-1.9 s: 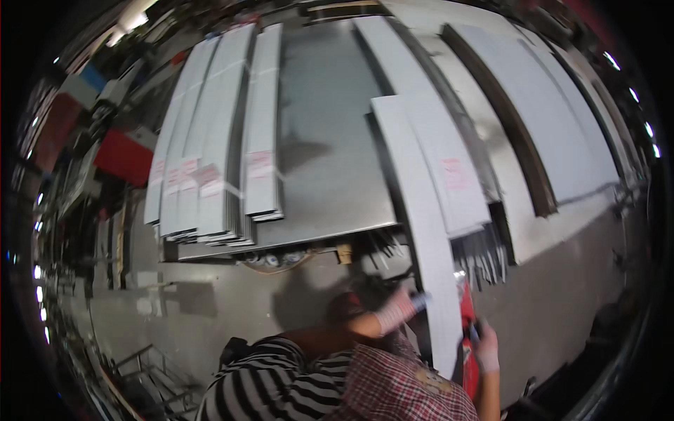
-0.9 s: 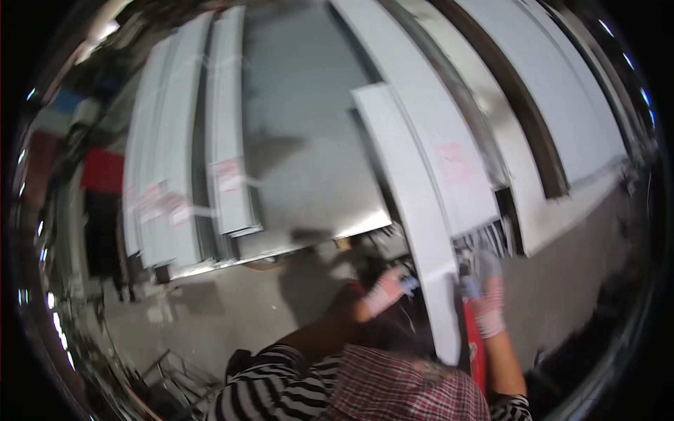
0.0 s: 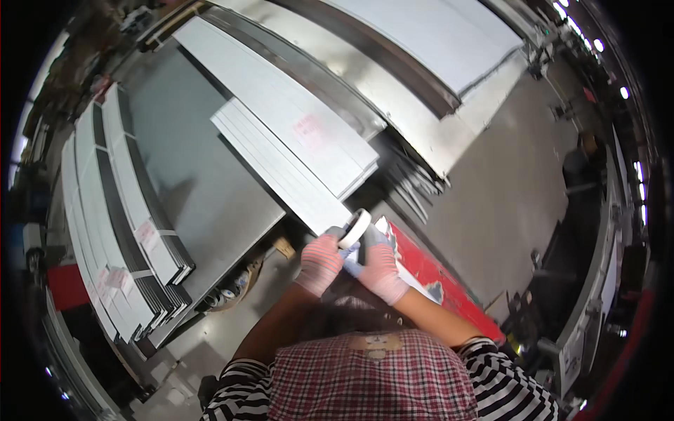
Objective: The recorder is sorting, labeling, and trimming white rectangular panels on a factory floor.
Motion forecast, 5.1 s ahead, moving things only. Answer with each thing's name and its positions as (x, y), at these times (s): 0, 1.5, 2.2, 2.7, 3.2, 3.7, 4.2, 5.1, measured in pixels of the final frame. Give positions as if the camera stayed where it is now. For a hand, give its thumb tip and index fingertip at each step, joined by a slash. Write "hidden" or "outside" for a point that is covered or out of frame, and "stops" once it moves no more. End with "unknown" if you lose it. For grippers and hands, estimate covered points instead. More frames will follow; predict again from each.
bundle of long white panels: (314, 205) (419, 304) (422, 307) (415, 289) (421, 297) (413, 303) (415, 301) (455, 333)
roll of clear tape: (355, 228) (389, 226) (372, 194) (382, 222) (351, 232) (351, 216) (363, 207) (403, 373)
left hand: (350, 247)/(337, 237) (371, 275)/(357, 264) (339, 253)/(337, 253) (372, 229)/(375, 212) (358, 253)/(347, 239) (350, 236)/(339, 218) (402, 261)/(394, 250) (427, 339)/(463, 319)
right hand: (349, 256)/(364, 221) (397, 232)/(395, 229) (369, 215)/(365, 200) (355, 274)/(358, 239) (352, 264)/(357, 231) (361, 236)/(364, 233) (367, 217)/(365, 211) (407, 371)/(407, 361)

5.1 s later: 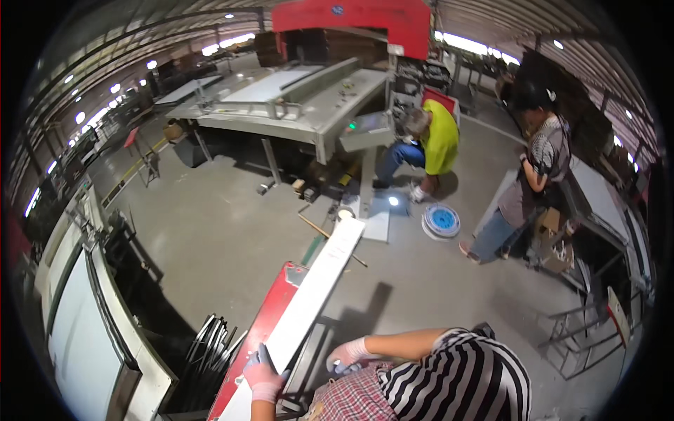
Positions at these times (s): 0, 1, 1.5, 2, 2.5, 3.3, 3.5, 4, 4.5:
bundle of long white panels: (293, 326) outside outside outside outside outside outside outside hidden
roll of clear tape: (345, 368) outside outside (335, 411) (326, 409) hidden hidden hidden hidden
left hand: (288, 373)/(256, 347) outside outside outside/(320, 419) (369, 419)/(324, 410) (373, 417)/(333, 408) outside/(335, 411) outside unknown
right hand: (338, 369)/(331, 370) outside outside outside outside outside (381, 415)/(315, 356) (390, 292)/(371, 280) outside

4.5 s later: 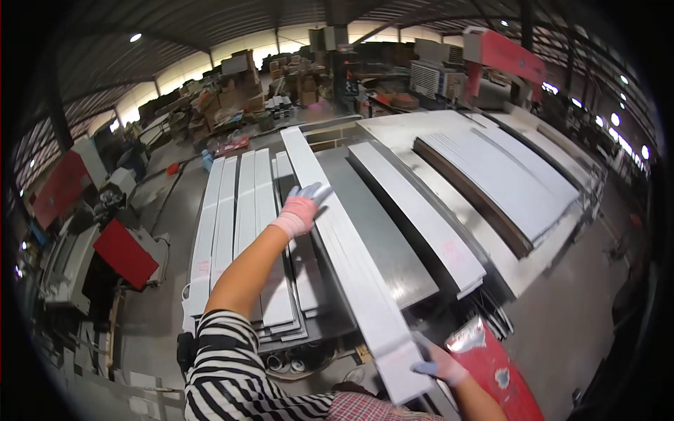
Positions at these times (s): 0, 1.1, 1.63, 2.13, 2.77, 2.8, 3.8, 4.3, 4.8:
bundle of long white panels: (345, 247) (310, 204) stops
bundle of long white panels: (413, 205) (413, 205) (413, 205) (422, 219) (422, 226) (423, 225) (461, 243) (456, 236) (430, 249)
roll of clear tape: hidden (477, 344) (477, 344) (477, 344) (477, 344) (477, 344) (498, 340) (485, 309) (483, 294)
left hand: (317, 213)/(331, 192) (423, 266)/(423, 272) (416, 267)/(415, 266) (434, 278)/(441, 261) (445, 247)/(444, 242) (444, 247)/(442, 241) (480, 315)/(486, 303) (476, 318)/(473, 321) (448, 326)/(447, 326)
right hand: (407, 368)/(404, 337) (483, 248)/(480, 249) (477, 300)/(478, 297) (452, 312)/(448, 308) (447, 284)/(445, 285) (450, 286)/(447, 286) (498, 350)/(498, 347) (495, 315)/(491, 311) (468, 324)/(477, 301)

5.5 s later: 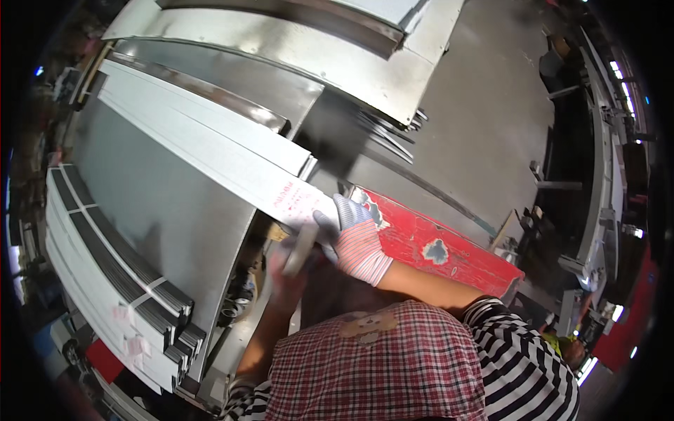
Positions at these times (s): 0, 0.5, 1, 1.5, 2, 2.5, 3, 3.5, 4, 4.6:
bundle of long white panels: (205, 156) (210, 158) (213, 161) (333, 214) (306, 224) (295, 206) (296, 205) (294, 197) (300, 189) (415, 271)
roll of clear tape: (301, 249) (324, 183) (319, 179) (366, 201) (314, 229) (326, 177) (316, 187) (307, 197) (348, 154) (357, 190)
left hand: (311, 250)/(304, 240) (329, 227)/(299, 203) (274, 213)/(276, 212) (351, 247)/(345, 242) (320, 260)/(320, 264) (301, 229)/(303, 221) (306, 242)/(306, 233) (324, 220)/(302, 206) (311, 218)/(305, 214) (336, 237)/(325, 229)
right hand: (320, 242)/(319, 208) (327, 198)/(324, 189) (326, 189)/(324, 180) (384, 206)/(382, 200) (341, 218)/(319, 217) (322, 253)/(319, 209) (328, 244)/(320, 207) (329, 199)/(319, 191) (347, 158)/(344, 152) (362, 197)/(361, 193)

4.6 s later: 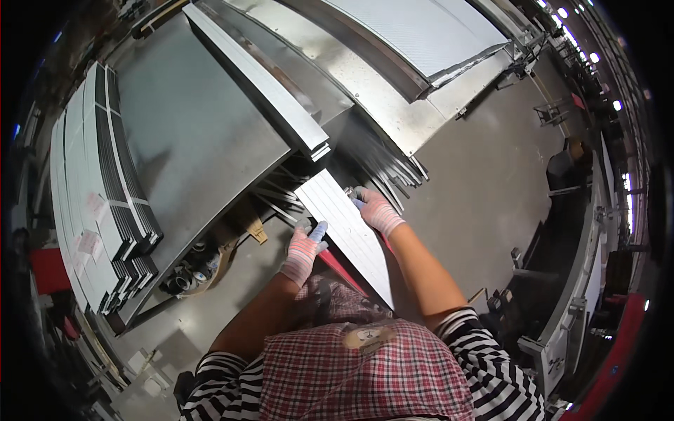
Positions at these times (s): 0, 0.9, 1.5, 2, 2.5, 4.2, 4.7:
bundle of long white panels: (381, 284) (375, 262) (355, 228) (385, 253) (371, 265) (416, 373) (251, 318)
roll of clear tape: (353, 196) (346, 174) (340, 196) (328, 190) (333, 182) (450, 419) (267, 327)
left hand: (321, 225)/(313, 220) (306, 218)/(305, 222) (327, 191)/(334, 191) (331, 204)/(322, 191) (339, 204)/(326, 175) (334, 385)/(376, 351) (248, 330)/(254, 306)
right hand: (355, 202)/(355, 199) (348, 180)/(342, 174) (311, 234)/(316, 200) (326, 212)/(351, 173) (340, 188)/(333, 180) (456, 411)/(459, 402) (245, 362)/(240, 339)

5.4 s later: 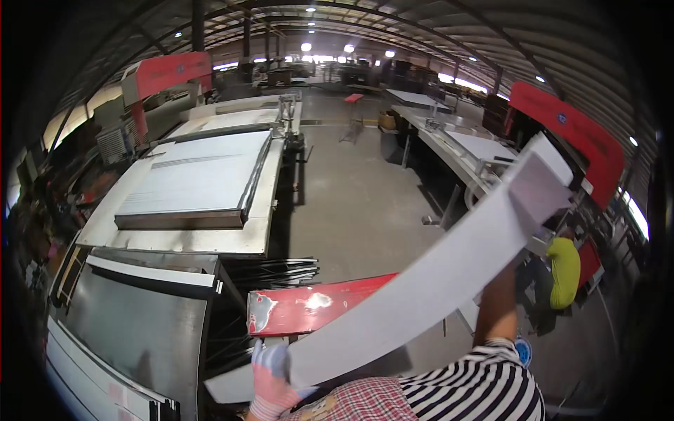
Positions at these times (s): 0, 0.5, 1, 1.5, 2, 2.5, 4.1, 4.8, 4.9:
bundle of long white panels: (427, 295) (239, 357) (116, 346) (100, 353) (100, 353) (100, 353) (100, 353) hidden hidden
roll of clear tape: (351, 341) (401, 303) (176, 360) (113, 382) (118, 400) (118, 400) (118, 400) hidden hidden
left hand: (320, 383)/(289, 349) (198, 363)/(202, 337) (159, 390)/(147, 370) (172, 414)/(165, 401) unknown
right hand: (474, 212)/(473, 193) (399, 306)/(390, 303) (174, 376)/(174, 365) (129, 400)/(115, 397) (154, 373)/(147, 368) outside unknown

